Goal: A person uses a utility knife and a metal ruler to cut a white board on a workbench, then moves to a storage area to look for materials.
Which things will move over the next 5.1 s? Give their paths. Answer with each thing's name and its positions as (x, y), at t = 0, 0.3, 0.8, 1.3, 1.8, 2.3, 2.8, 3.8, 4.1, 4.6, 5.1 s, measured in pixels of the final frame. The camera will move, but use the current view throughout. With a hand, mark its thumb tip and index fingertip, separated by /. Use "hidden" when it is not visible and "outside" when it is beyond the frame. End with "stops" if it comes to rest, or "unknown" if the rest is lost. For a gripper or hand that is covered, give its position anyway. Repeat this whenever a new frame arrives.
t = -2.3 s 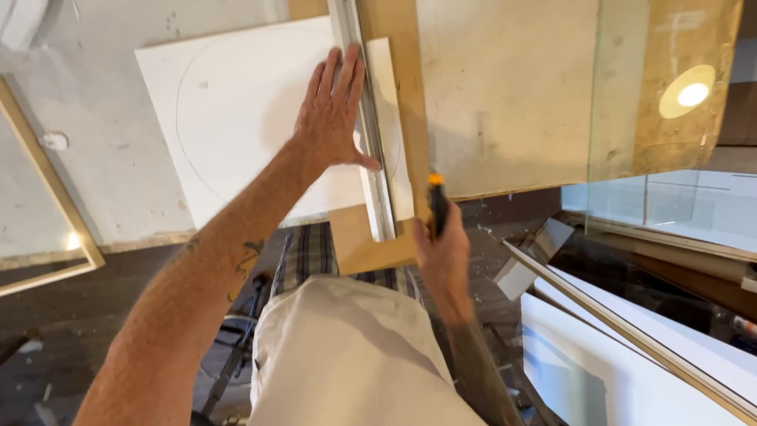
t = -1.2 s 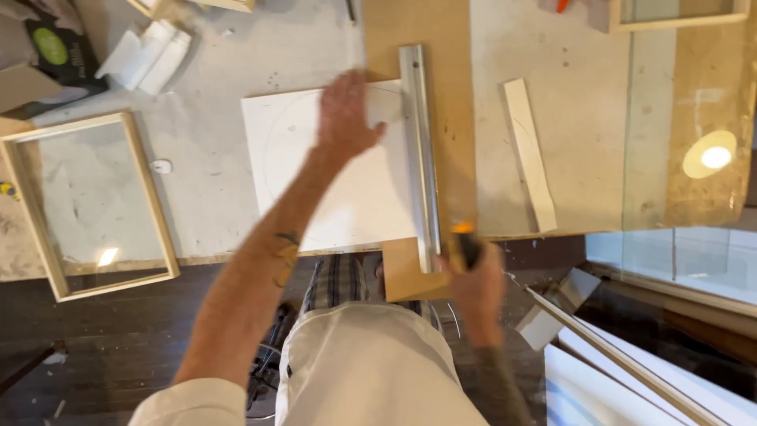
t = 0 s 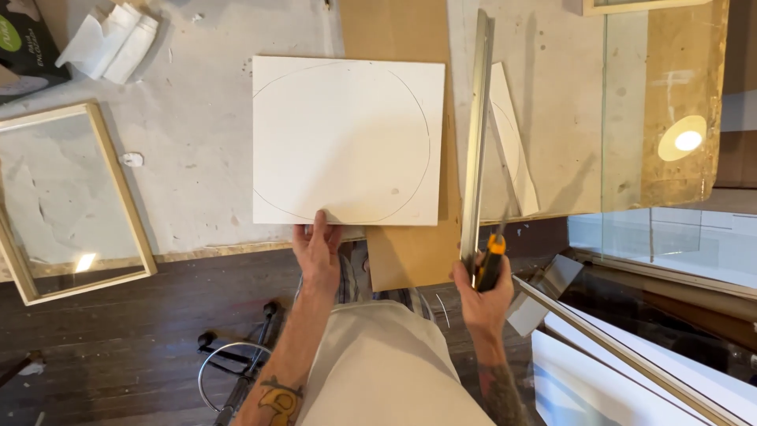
white board with pencil circle: (348, 141) (342, 132) (348, 122) stops
metal ruler: (477, 142) (435, 109) (414, 115) (406, 122) (409, 121) stops
black and orange utility knife: (492, 258) (446, 235) (431, 221) (433, 232) (437, 226) (434, 239) stops
left hand: (321, 215)/(308, 208) (327, 212)/(318, 207) (390, 131)/(387, 95) (421, 126)/(402, 75) (425, 125)/(412, 70) (422, 131)/(416, 74) stops
right hand: (456, 264)/(475, 264) (422, 239)/(445, 236) (415, 230)/(440, 223) (425, 245)/(443, 227) (431, 237)/(460, 226) (438, 237)/(447, 229) stops

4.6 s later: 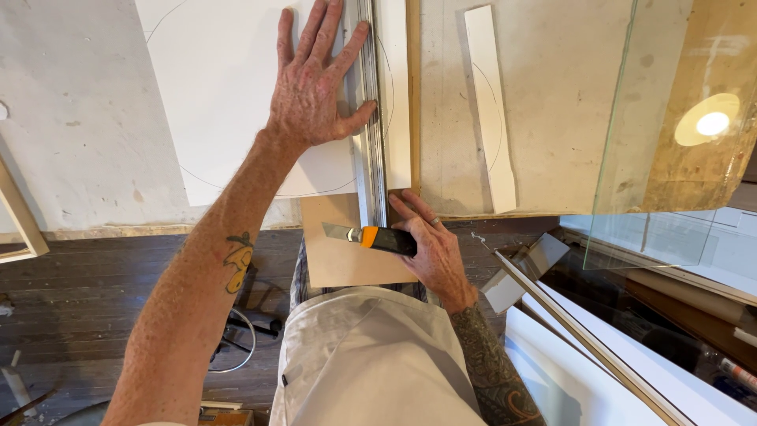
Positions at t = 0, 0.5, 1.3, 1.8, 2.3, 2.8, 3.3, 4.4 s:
black and orange utility knife: (378, 239) (379, 239) (406, 241) (404, 240) (393, 91) (407, 58) (368, 7) (374, 85)
left hand: (376, 105)/(366, 24) (376, 104)/(368, 25) (376, 154)/(366, 25) (375, 153)/(365, 26) (379, 155)/(365, 24) (373, 155)/(366, 27) (375, 151)/(364, 28) (368, 152)/(368, 26)
right hand: (389, 237)/(396, 230) (388, 238)/(397, 231) (396, 256)/(412, 215) (395, 255)/(404, 219) (389, 106)/(394, 75) (404, 77)/(429, 33) (365, 23)/outside (367, 112)/(385, 57)

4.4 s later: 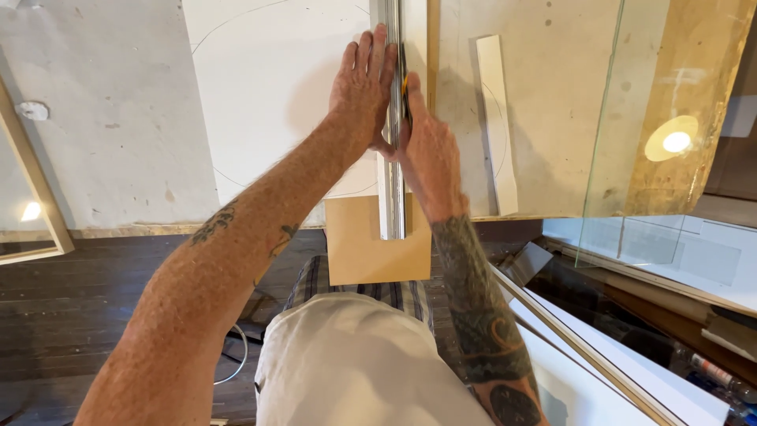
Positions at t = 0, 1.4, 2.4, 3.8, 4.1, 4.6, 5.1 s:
white board with pencil circle: (310, 95) (310, 95) (303, 140) (307, 83) stops
metal ruler: (389, 104) (389, 104) (396, 136) (372, 97) (375, 101) stops
black and orange utility knife: (406, 97) (450, 165) (464, 231) (400, 227) (386, 233) stops
wide white board strip: hidden (407, 96) (507, 111) stops
left hand: (389, 157)/(395, 46) (396, 164)/(394, 49) (298, 73)/(279, 17) (381, 104)/(380, 46) (383, 109)/(388, 44) (390, 106)/(389, 46) (391, 107)/(393, 46)
right hand: (398, 120)/(416, 74) (425, 176)/(441, 167) (428, 256)/(440, 244) (372, 233)/(397, 222) (370, 239)/(390, 213) (376, 240)/(390, 211) (376, 240)/(390, 222)

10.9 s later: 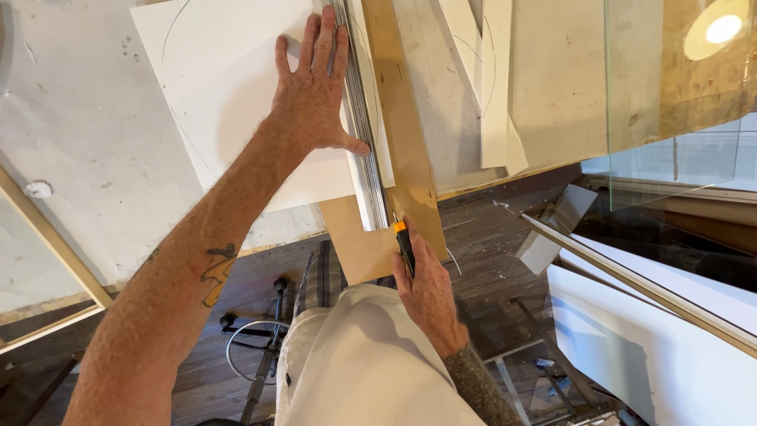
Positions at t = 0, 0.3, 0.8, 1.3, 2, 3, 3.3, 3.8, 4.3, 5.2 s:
black and orange utility knife: (403, 245) (402, 245) (373, 36) (367, 20) (343, 14) (385, 218) (428, 247) (427, 135) (389, 172) (374, 192)
narrow white board strip: hidden hidden hidden hidden hidden hidden (374, 85) (374, 85) (375, 80) (490, 47)
left hand: (367, 157)/(342, 29) (368, 157)/(341, 29) (366, 154)/(344, 29) (368, 156)/(345, 31) (371, 154)/(346, 30) (367, 157)/(344, 29) (367, 158)/(341, 31) (369, 155)/(345, 28) (371, 154)/(344, 28) (280, 57)/outside
right hand: (394, 257)/(407, 218) (394, 259)/(406, 221) (370, 42)/(372, 18) (361, 31)/outside (339, 36)/outside (386, 241)/(394, 195) (416, 267)/(442, 223) (390, 156)/(420, 135) (377, 189)/(395, 170) (357, 222)/(386, 190)

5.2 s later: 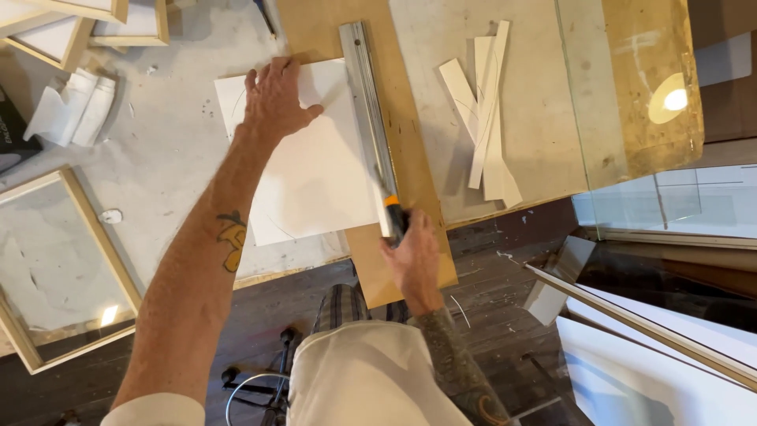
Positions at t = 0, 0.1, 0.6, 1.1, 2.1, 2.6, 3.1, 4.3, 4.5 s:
white board with pencil circle: (302, 149) (302, 150) (289, 153) (333, 161) (339, 144) stops
metal ruler: (373, 135) (378, 135) (497, 161) (440, 156) (369, 139) (374, 143) (371, 142) (377, 141) (377, 141)
black and orange utility knife: (394, 217) (417, 211) (562, 270) (493, 255) (428, 221) (419, 239) (418, 249) stops
left hand: (321, 111)/(299, 61) (322, 113)/(300, 57) (217, 94)/(218, 111) (333, 236)/(317, 225) (352, 225)/(320, 189) (380, 138)/(364, 90) (380, 140)/(366, 86) stops
right hand: (379, 242)/(404, 215) (389, 243)/(413, 212) (516, 290)/(535, 270) (452, 272)/(475, 257) (394, 241)/(416, 228) (400, 254)/(414, 234) (404, 259)/(415, 234) stops

